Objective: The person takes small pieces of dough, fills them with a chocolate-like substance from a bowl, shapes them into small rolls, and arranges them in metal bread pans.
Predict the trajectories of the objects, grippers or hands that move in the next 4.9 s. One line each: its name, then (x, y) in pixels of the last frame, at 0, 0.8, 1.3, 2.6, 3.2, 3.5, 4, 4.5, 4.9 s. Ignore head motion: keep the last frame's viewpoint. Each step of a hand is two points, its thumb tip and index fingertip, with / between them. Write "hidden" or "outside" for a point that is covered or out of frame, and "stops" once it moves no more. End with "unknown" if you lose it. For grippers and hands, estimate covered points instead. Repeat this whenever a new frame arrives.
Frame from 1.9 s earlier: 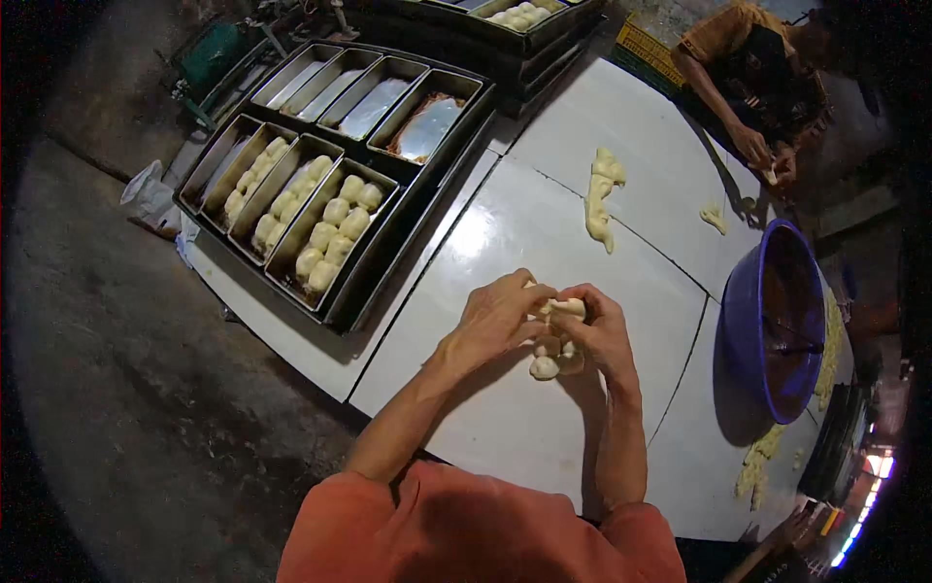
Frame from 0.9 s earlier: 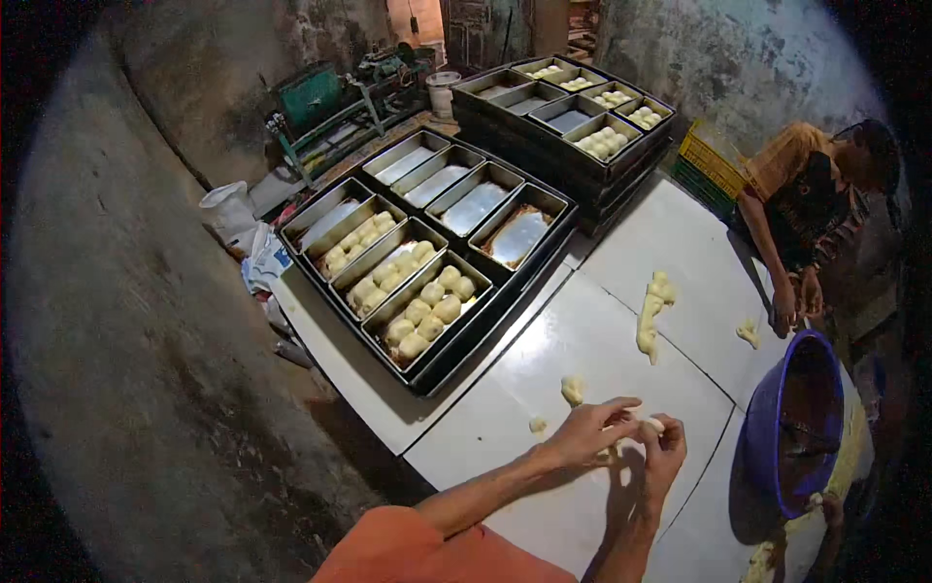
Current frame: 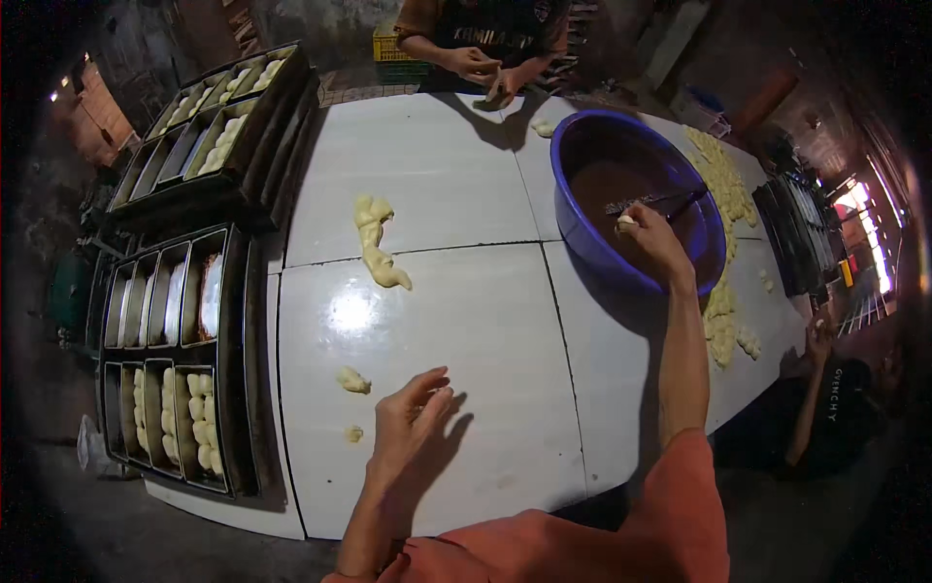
small dough piece (filled roll): (626, 223) (589, 242) (426, 351) (427, 380) (456, 383) (454, 381) stops
small dough piece (filled roll): (352, 380) (352, 380) (352, 380) (352, 380) (354, 369) (410, 389) (433, 380) (594, 263) (569, 279)
left hand: (447, 392)/(442, 369) (483, 368)/(486, 348) (402, 355)/(417, 350) (434, 384)/(438, 376) (366, 373)/(348, 364) (401, 399)/(374, 346) (433, 377)/(384, 334) (508, 412)/(473, 352) (469, 402)/(463, 375)
right hand: (622, 223)/(623, 222) (592, 210)/(589, 214) (424, 366)/(420, 328) (426, 365)/(440, 367) (464, 380)/(465, 367) (415, 386)/(414, 351) (437, 383)/(441, 365) (610, 248)/(608, 240) (603, 253)/(604, 255)

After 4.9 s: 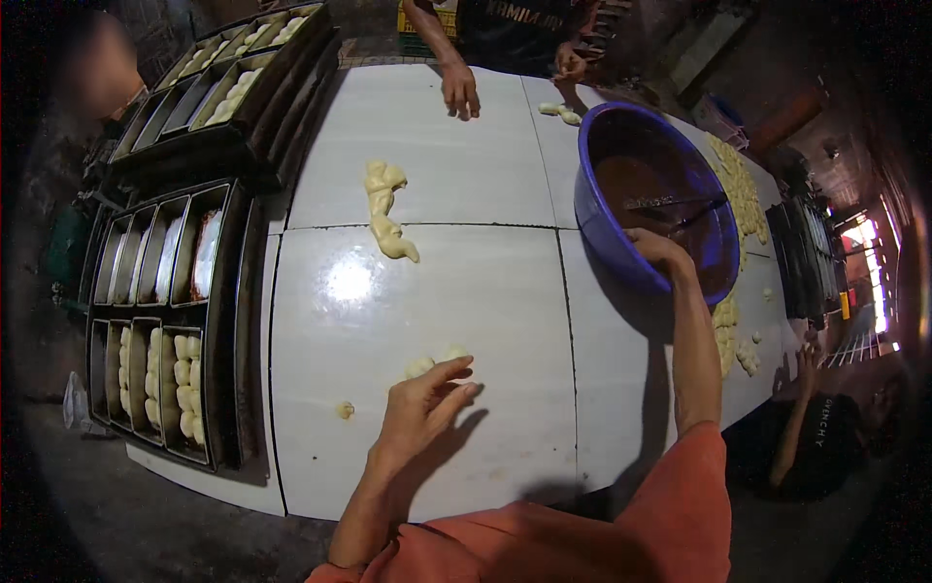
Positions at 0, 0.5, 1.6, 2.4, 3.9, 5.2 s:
small dough piece (filled roll): (589, 273) (552, 290) (427, 335) (445, 339) (462, 372) hidden
small dough piece (filled roll): hidden hidden hidden hidden (445, 265) (523, 326)
left hand: (471, 388)/(467, 359) (513, 317)/(523, 310) (422, 342)/(428, 324) (422, 346)/(415, 322) (409, 250)/(412, 233) (541, 363)/(503, 289)
right hand: (615, 249)/(615, 251) (575, 259)/(567, 252) (434, 352)/(436, 335) (455, 347)/(448, 320) (451, 247)/(443, 247) (544, 298)/(531, 293)

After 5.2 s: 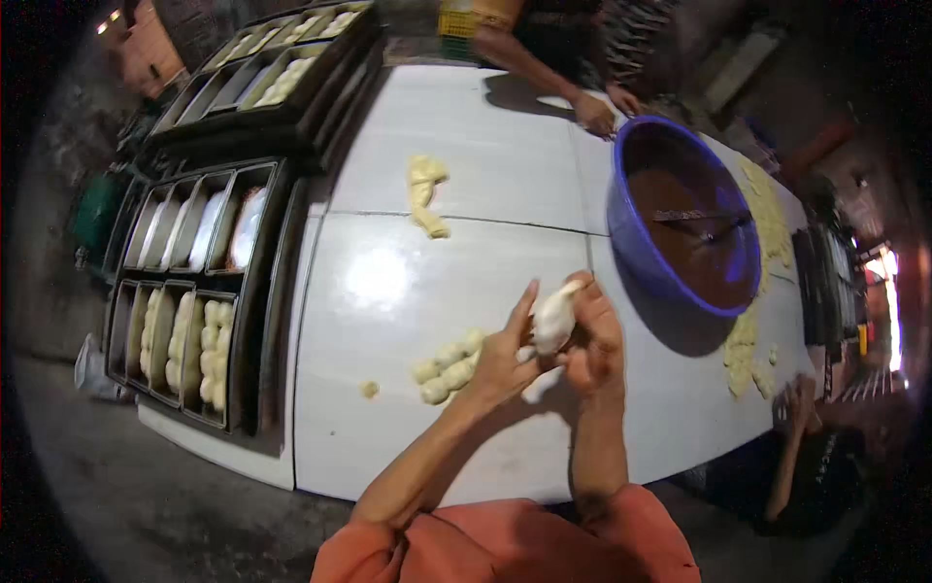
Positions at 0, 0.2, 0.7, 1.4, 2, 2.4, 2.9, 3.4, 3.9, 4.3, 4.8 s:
small dough piece (filled roll): (553, 319) (669, 240) (663, 236) (473, 312) (462, 314) (461, 320) (472, 322) (473, 332) (520, 331) (501, 343) (494, 346)
left hand: (568, 358)/(537, 283) (518, 356)/(512, 326) (513, 365)/(511, 343) (452, 309)/(464, 307) (469, 305)/(476, 298) (465, 307)/(473, 304) (470, 315)/(479, 307) (478, 329)/(484, 334) (483, 344)/(459, 314) (495, 367)/(485, 321) (429, 324)/(404, 279)
right hand: (577, 292)/(564, 288) (680, 222)/(674, 222) (660, 225)/(658, 227) (488, 323)/(491, 291) (481, 309)/(475, 308) (475, 336)/(471, 308) (494, 301)/(491, 301) (478, 307)/(487, 322) (536, 327)/(534, 316) (515, 320)/(517, 309) (434, 227)/(435, 214)

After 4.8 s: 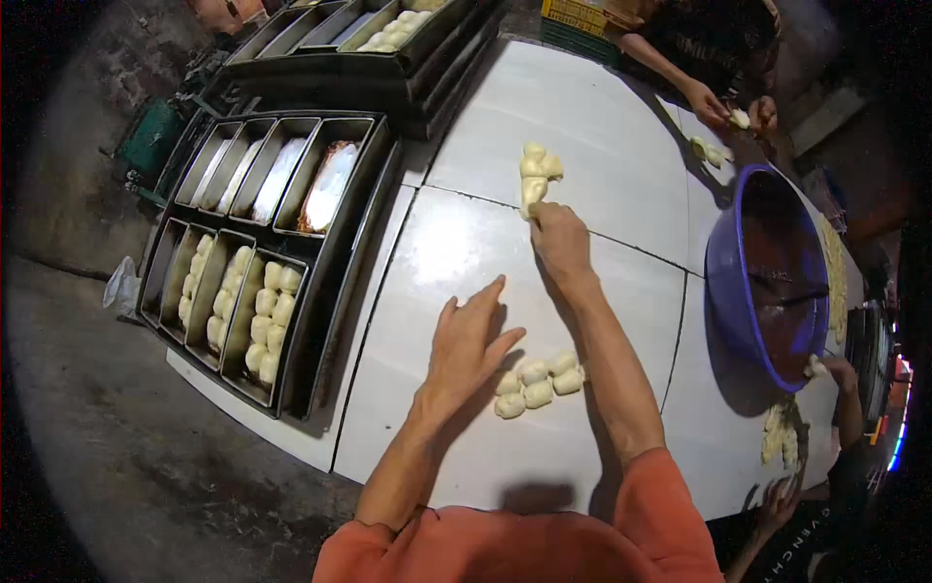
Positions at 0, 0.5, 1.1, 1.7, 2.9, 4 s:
small dough piece (filled roll): (532, 210) (576, 341) (622, 383) hidden (576, 320) (568, 345)
left hand: (519, 335)/(501, 281) (568, 362)/(564, 346) (644, 408)/(612, 322) (598, 385)/(597, 360) (540, 311)/(547, 309) (563, 327)/(566, 316)
right hand: (535, 226)/(538, 213) (580, 352)/(580, 329) (647, 371)/(640, 363) (717, 321)/(711, 309) (581, 348)/(591, 297) (583, 347)/(572, 331)

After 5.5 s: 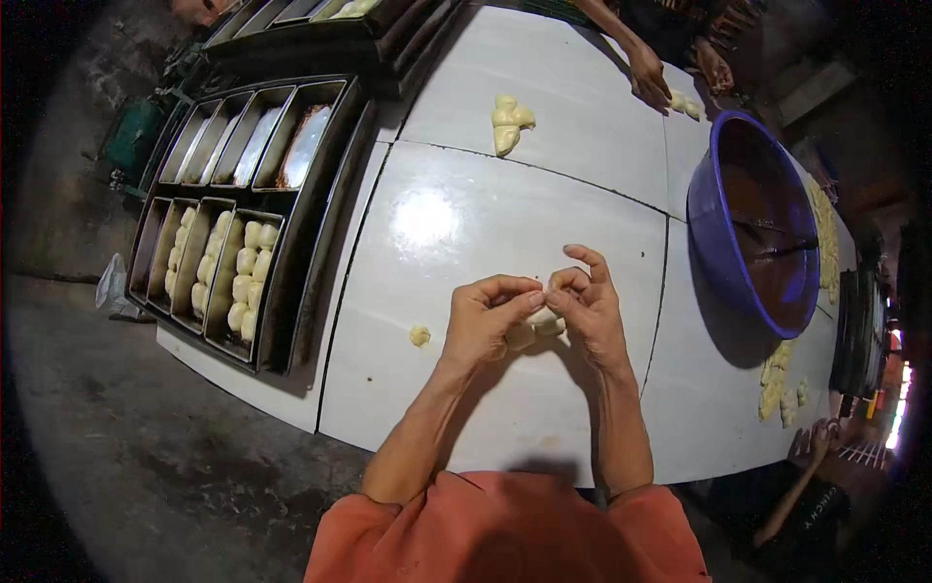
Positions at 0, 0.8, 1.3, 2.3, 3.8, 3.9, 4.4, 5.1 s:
small dough piece (filled roll): (543, 309) (543, 318) (457, 336) (484, 344) hidden hidden hidden hidden
cluster of filled dough rolls: (530, 331) (530, 331) (530, 331) (530, 331) (537, 313) (537, 313) (535, 316) (522, 323)
left hand: (536, 294)/(537, 285) (540, 310)/(526, 275) (456, 318)/(440, 289) (485, 326)/(470, 293) (558, 333)/(548, 261) (556, 329)/(546, 259) (549, 335)/(548, 269) (528, 353)/(515, 296)
right hand: (549, 291)/(561, 251) (550, 302)/(559, 255) (572, 284)/(595, 212) (760, 302)/(801, 324) (583, 286)/(574, 275) (582, 288)/(573, 277) (566, 334)/(562, 285) (539, 344)/(531, 296)

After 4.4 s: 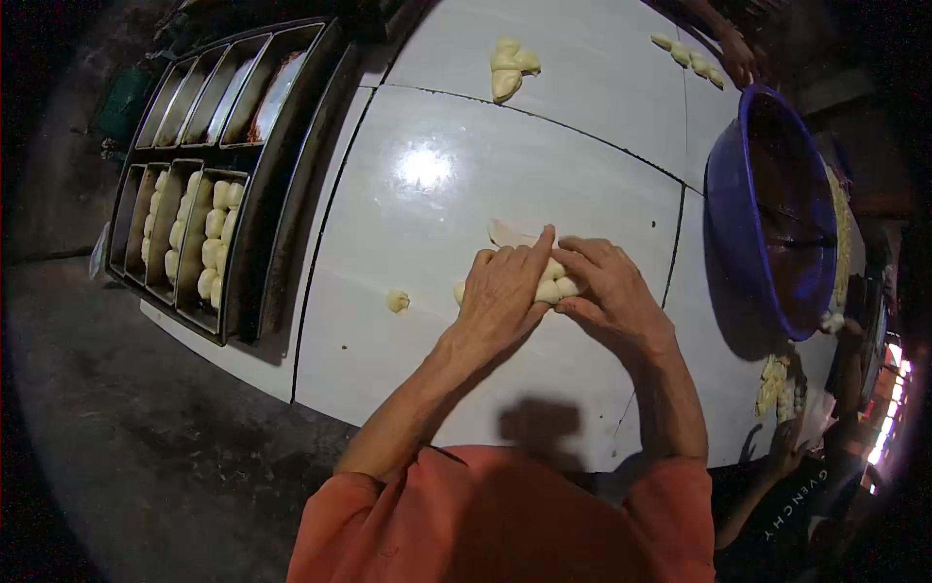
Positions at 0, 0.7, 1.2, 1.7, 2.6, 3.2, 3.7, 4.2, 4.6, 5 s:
cluster of filled dough rolls: (527, 286) (517, 292) (451, 298) (106, 239) (136, 202) (133, 203) (143, 205) (129, 219) stops
left hand: (543, 306)/(545, 232) (518, 324)/(507, 260) (451, 333)/(448, 290) (132, 237)/(123, 220) (151, 192)/(151, 192) (157, 194)/(159, 197) (160, 190)/(149, 187) (155, 192)/(148, 173) (125, 209)/(121, 194) (127, 229)/(134, 216)
right hand: (562, 307)/(561, 251) (531, 315)/(525, 262) (471, 316)/(466, 271) (128, 226)/(119, 201) (171, 177)/(174, 165) (155, 183)/(157, 174) (312, 71)/(336, 64) (417, 318)/(440, 293) (541, 261)/(561, 248) (435, 208)/(466, 185)

